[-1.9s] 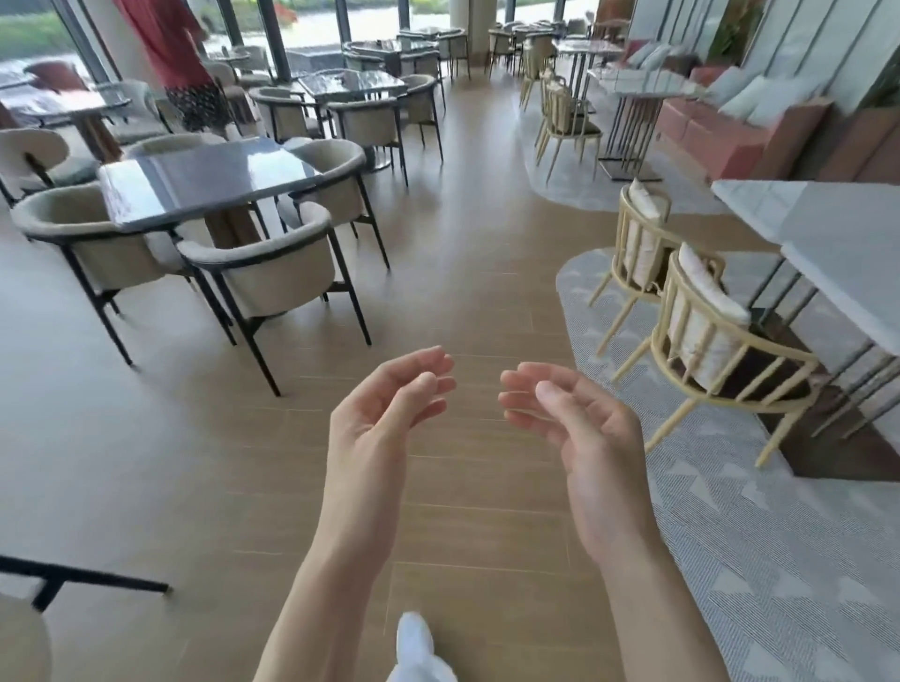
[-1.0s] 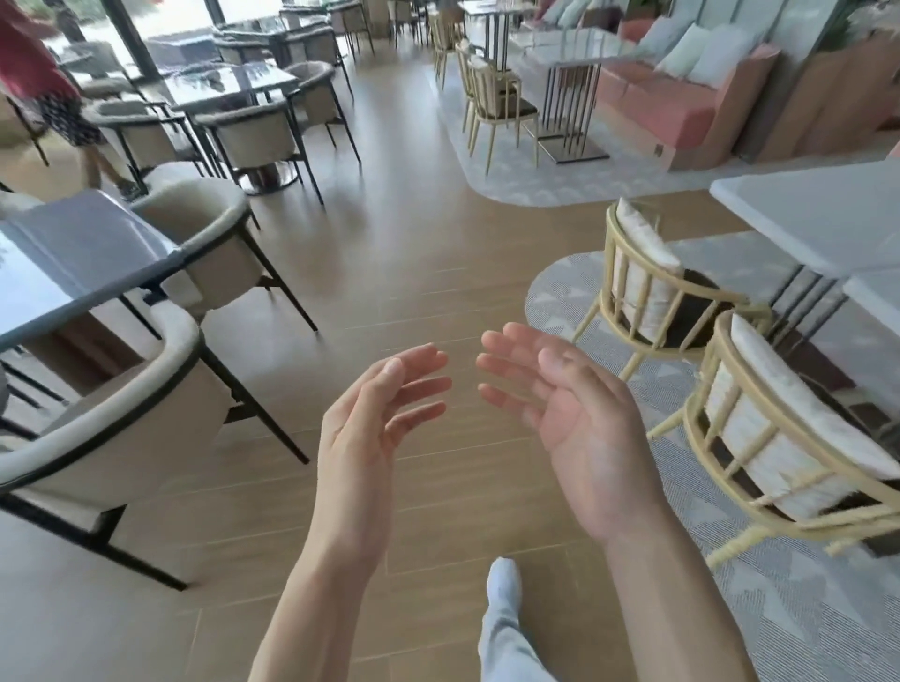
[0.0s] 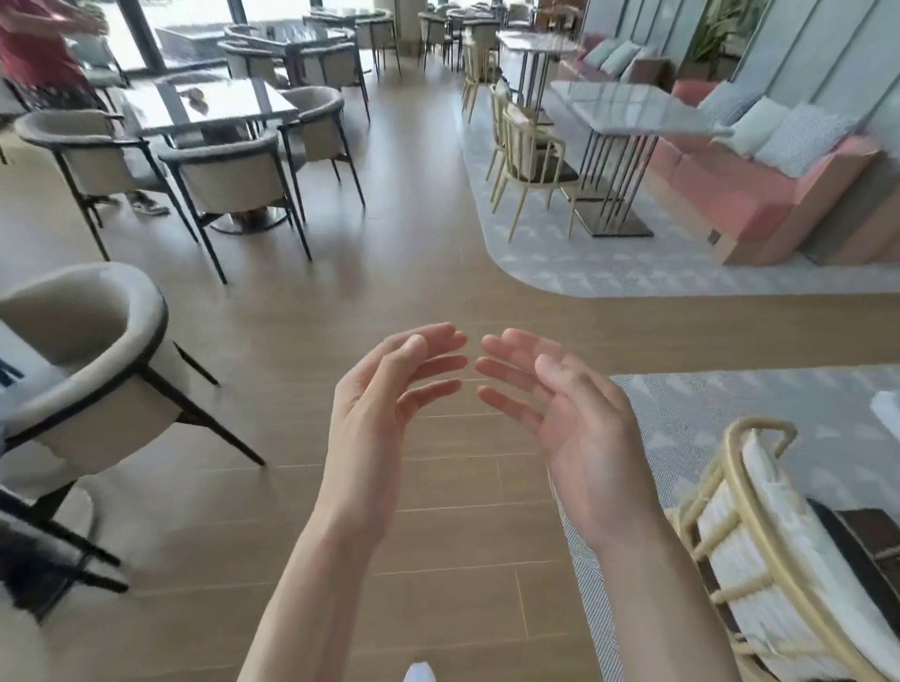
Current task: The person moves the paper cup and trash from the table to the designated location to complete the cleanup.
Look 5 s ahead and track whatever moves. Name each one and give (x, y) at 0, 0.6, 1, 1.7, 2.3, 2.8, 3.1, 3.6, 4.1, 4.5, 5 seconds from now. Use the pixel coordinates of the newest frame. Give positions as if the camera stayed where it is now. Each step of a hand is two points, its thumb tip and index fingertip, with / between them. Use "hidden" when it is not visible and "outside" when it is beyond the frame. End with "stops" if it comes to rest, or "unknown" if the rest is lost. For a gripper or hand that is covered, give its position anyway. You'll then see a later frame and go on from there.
left hand: (412, 346)/(454, 338) (485, 146)/(502, 148) (484, 90)/(493, 91) (478, 46)/(486, 45) (462, 21)/(466, 20) (436, 14)/(439, 14) (431, 7)/(434, 6) outside (408, 3)/(410, 4) outside outside
right hand: (542, 367)/(504, 342) (532, 151)/(514, 152) (523, 98)/(509, 100) (513, 48)/(506, 50) (484, 22)/(477, 23) (456, 16)/(452, 17) (448, 11)/(445, 12) outside (425, 5)/(422, 7) outside outside

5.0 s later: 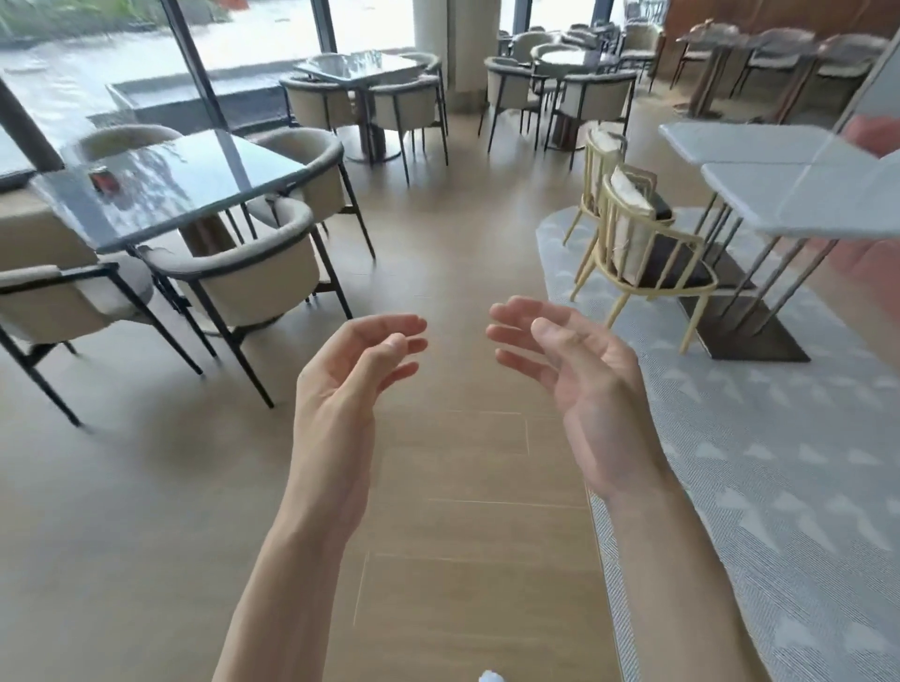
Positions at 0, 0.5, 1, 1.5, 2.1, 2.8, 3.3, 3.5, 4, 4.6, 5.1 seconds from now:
left hand: (397, 345)/(420, 328) (432, 174)/(443, 171) (451, 87)/(459, 83) (459, 36)/(465, 36) (463, 21)/(469, 20) outside outside outside outside outside outside
right hand: (539, 330)/(509, 314) (491, 184)/(479, 184) (490, 97)/(483, 95) (486, 49)/(480, 48) (488, 32)/(485, 33) outside outside outside outside outside outside

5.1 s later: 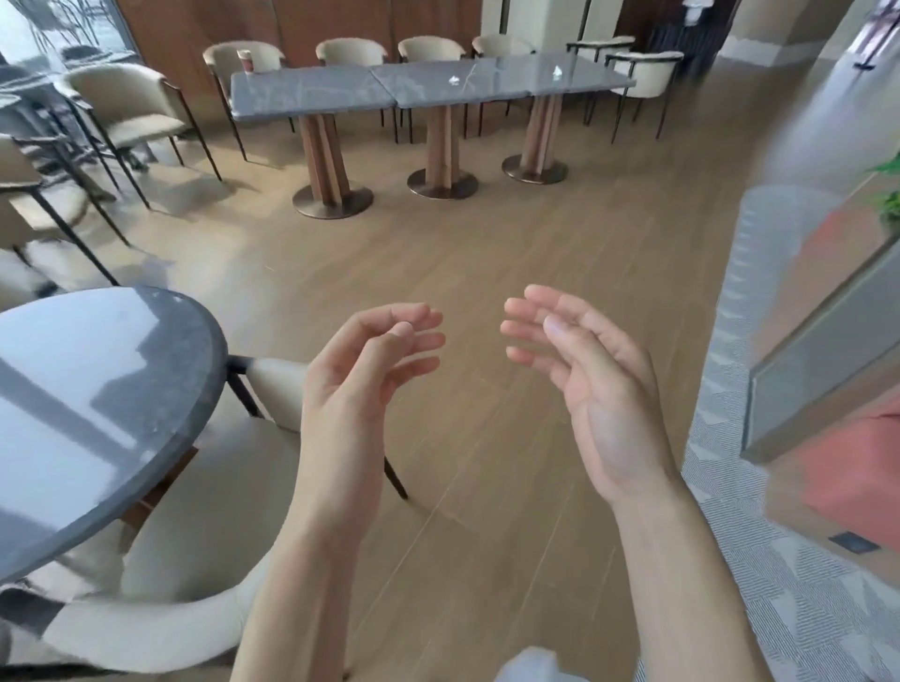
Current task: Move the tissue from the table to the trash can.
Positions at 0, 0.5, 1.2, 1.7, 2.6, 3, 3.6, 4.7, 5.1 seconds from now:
crumpled white tissue: (454, 80) (454, 80) (454, 80) (454, 80) (454, 80) (454, 80) (454, 80) (457, 79) (484, 58)
left hand: (398, 334)/(428, 317) (444, 118)/(451, 117) (394, 21)/(404, 22) outside/(379, 1) outside outside/(425, 3) (436, 31)/(438, 32) (457, 71)/(457, 75) (482, 53)/(485, 48)
right hand: (554, 321)/(528, 294) (501, 121)/(487, 117) (434, 22)/(422, 32) (394, 3)/(385, 7) outside outside/(435, 1) (453, 39)/(455, 37) (457, 80)/(456, 82) (483, 61)/(485, 58)

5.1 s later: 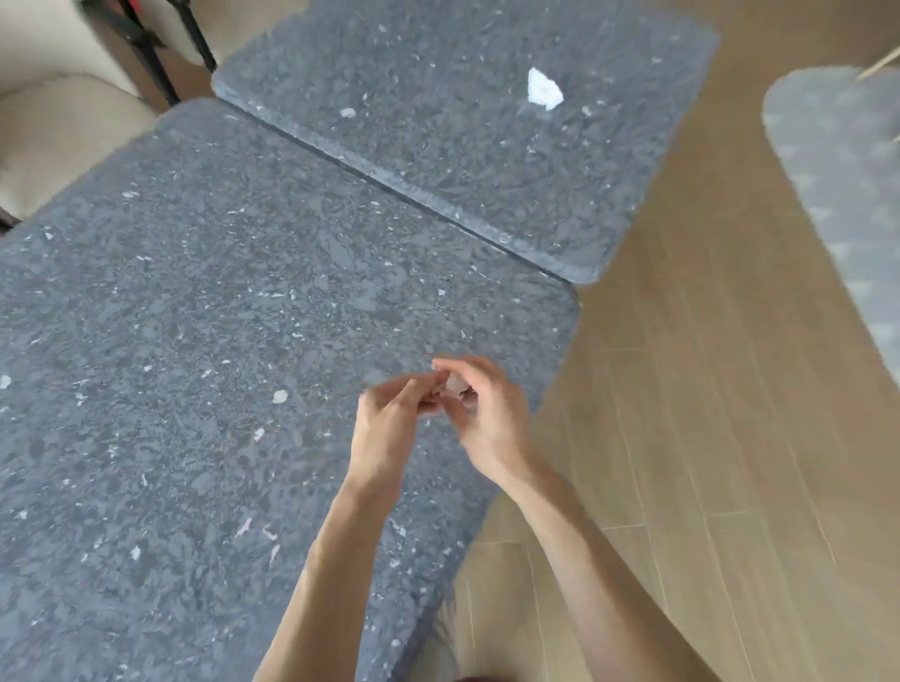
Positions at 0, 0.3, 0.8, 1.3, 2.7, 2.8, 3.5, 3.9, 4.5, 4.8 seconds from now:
crumpled white tissue: (451, 387) (810, 593) outside hidden hidden hidden hidden hidden hidden hidden
left hand: (433, 384)/(459, 384) (785, 588)/(834, 609) unknown
right hand: (448, 397)/(437, 361) (792, 597)/(788, 585) outside unknown

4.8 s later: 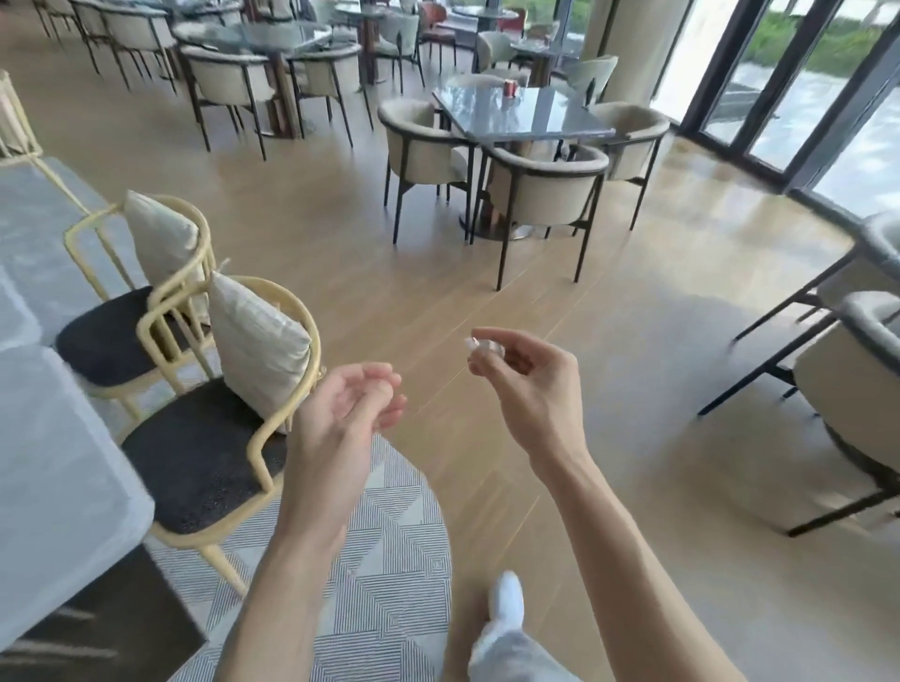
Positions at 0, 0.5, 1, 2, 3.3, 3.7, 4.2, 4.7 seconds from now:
crumpled white tissue: (487, 347) (436, 174) (361, 116) (251, 23) outside outside outside outside
left hand: (380, 387)/(394, 375) (369, 178)/(374, 173) (307, 127)/(311, 122) (209, 24)/(212, 19) outside outside outside outside
right hand: (479, 349)/(471, 334) (432, 172)/(428, 168) (358, 117)/(355, 114) (249, 22)/(247, 20) outside outside outside outside

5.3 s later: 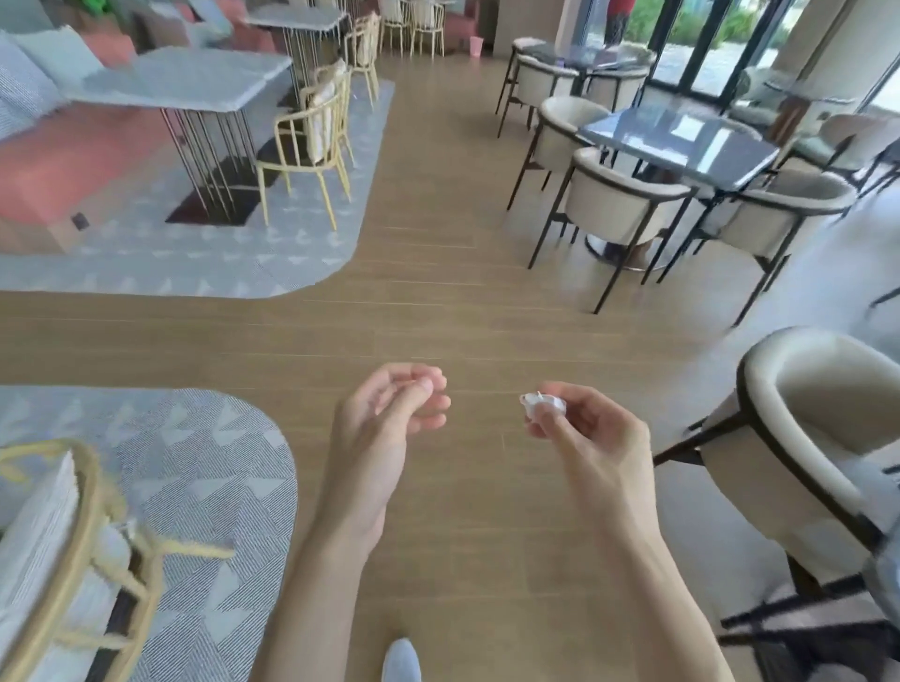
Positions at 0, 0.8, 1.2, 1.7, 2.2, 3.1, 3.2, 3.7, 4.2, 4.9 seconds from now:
crumpled white tissue: (543, 405) (510, 109) (478, 94) (474, 47) (492, 22) (486, 6) (487, 9) outside outside outside
left hand: (418, 385)/(436, 383) (458, 104)/(467, 101) (448, 86)/(456, 83) (446, 38)/(451, 36) (476, 12)/(479, 11) outside (468, 5)/(472, 2) outside outside outside
right hand: (534, 398)/(536, 393) (509, 110)/(509, 104) (479, 96)/(478, 90) (474, 48)/(473, 44) (492, 22)/(492, 21) (486, 6)/(486, 4) (487, 9)/(486, 7) outside outside outside

